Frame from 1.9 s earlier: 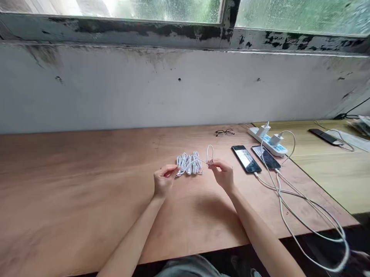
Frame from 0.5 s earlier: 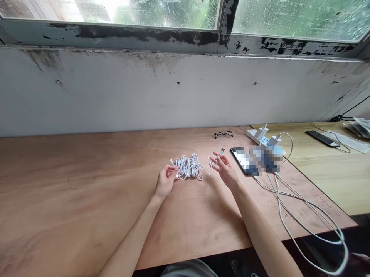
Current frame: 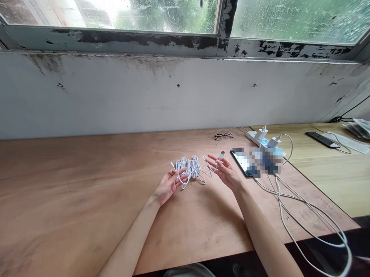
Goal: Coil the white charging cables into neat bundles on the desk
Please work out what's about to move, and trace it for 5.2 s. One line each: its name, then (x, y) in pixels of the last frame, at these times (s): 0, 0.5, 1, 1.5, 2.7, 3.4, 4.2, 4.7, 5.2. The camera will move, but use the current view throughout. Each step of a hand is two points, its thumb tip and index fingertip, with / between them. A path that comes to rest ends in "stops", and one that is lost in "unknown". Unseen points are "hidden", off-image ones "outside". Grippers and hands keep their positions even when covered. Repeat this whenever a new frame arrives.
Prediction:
white charging cable: (200, 173) (198, 177) (201, 169) (204, 169) (202, 175) (206, 176) (210, 176) (214, 176) (210, 172)
left hand: (179, 172)/(177, 174) (185, 176)/(184, 179) (184, 178)/(182, 179) (185, 178)/(180, 182) (192, 186)/(187, 188) (185, 179)/(184, 181) (194, 183)/(190, 187) (184, 174)/(181, 177) (186, 175)/(182, 178)
right hand: (218, 162)/(215, 160) (216, 165)/(211, 166) (214, 165)/(214, 164) (214, 161)/(213, 166) (204, 168)/(207, 172) (204, 167)/(203, 172) (206, 169)/(205, 170) (213, 164)/(211, 168) (203, 170)/(207, 173)

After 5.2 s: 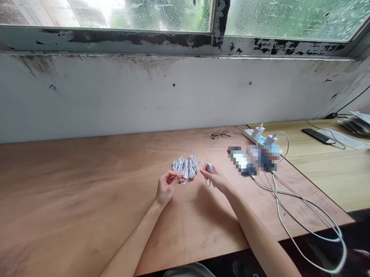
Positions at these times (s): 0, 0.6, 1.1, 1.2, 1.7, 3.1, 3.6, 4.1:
white charging cable: (206, 172) (198, 182) (198, 180) (199, 180) (196, 178) (189, 175) stops
thin white twist tie: (208, 162) (208, 162) (208, 162) (208, 162) (208, 162) (209, 163) (205, 164) (186, 179)
left hand: (182, 176)/(179, 179) (195, 183)/(192, 182) (198, 187)/(196, 174) (198, 188)/(198, 177) (193, 188)/(197, 184) (188, 180)/(190, 184) unknown
right hand: (200, 170)/(204, 173) (195, 171)/(195, 168) (196, 172)/(190, 176) (196, 172)/(187, 174) (190, 176)/(190, 178) (210, 162)/(211, 163) (206, 162)/(207, 165) (188, 179)/(191, 180)

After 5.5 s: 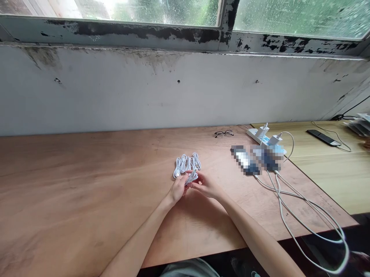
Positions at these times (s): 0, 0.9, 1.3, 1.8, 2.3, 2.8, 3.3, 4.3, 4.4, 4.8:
right hand: (188, 184)/(184, 175) (189, 184)/(189, 181) (189, 180)/(190, 183) (192, 177)/(190, 183) (191, 177)/(195, 185) (192, 177)/(193, 181) (193, 177)/(196, 184) stops

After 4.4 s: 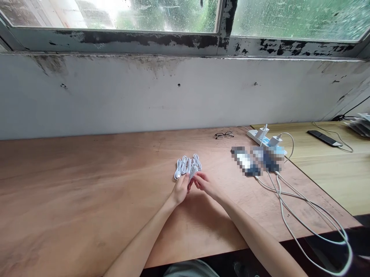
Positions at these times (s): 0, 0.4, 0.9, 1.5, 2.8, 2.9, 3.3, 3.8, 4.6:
white charging cable: (192, 174) (191, 174) (194, 175) (193, 177) (213, 159) stops
left hand: (190, 172)/(191, 184) (190, 172)/(191, 184) (190, 172)/(192, 186) (191, 173)/(193, 189) (191, 175)/(194, 180) (191, 175)/(194, 180) (191, 175)/(195, 181) (191, 176)/(195, 181) (193, 176)/(194, 170)
right hand: (193, 176)/(196, 184) (193, 177)/(197, 185) (190, 177)/(192, 180) (191, 177)/(191, 179) (215, 162)/(213, 160) (215, 162)/(213, 160) (212, 161)/(211, 159) (202, 165)/(203, 162) (202, 168)/(201, 170)

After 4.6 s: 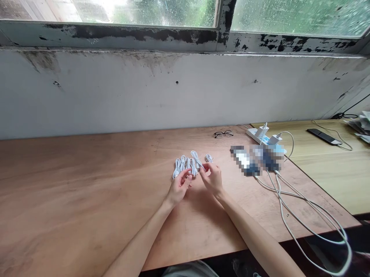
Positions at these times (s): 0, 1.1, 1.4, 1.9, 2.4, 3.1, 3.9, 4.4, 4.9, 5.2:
white charging cable: (197, 159) (193, 173) (193, 177) (195, 174) (193, 176) (193, 176) (190, 173) (190, 173) (193, 178) (195, 176)
left hand: (192, 176)/(192, 170) (192, 177)/(191, 173) (192, 176)/(193, 173) (192, 179)/(193, 175) (192, 177)/(192, 174) (192, 177)/(192, 174) (191, 175)/(191, 178) (192, 177)/(192, 175) (193, 182)/(194, 183) (193, 180)/(194, 183)
right hand: (200, 168)/(200, 170) (197, 173)/(199, 179) (196, 173)/(197, 179) (196, 175)/(198, 181) (196, 174)/(198, 182) (196, 172)/(196, 180) (193, 177)/(191, 179) (194, 176)/(192, 178) (197, 173)/(195, 176) (221, 154)/(220, 156)

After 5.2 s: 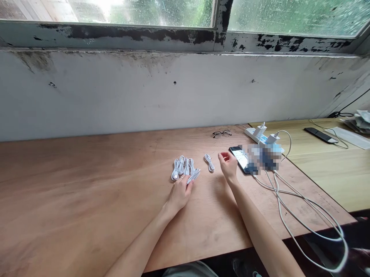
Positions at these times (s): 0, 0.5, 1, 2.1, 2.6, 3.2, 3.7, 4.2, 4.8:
white charging cable: (194, 176) (200, 178) (196, 184) stops
white charging cable: (191, 165) (191, 165) (191, 165) (189, 171) (191, 171) (192, 173) (191, 172) (197, 177) (195, 179)
left hand: (192, 180)/(193, 183) (198, 185)/(198, 176) (197, 172)/(190, 170) (192, 179)/(191, 176) (193, 178)/(192, 176) (194, 177)/(194, 180) (195, 177)/(196, 176) (198, 183)/(201, 182) (194, 183)/(193, 187)
right hand: (219, 154)/(219, 156) (222, 154)/(222, 155) (217, 153)/(218, 155) (192, 173)/(193, 178) (193, 170)/(197, 179) (200, 171)/(196, 173) (195, 172)/(196, 178) (201, 164)/(201, 170) (223, 151)/(222, 157)

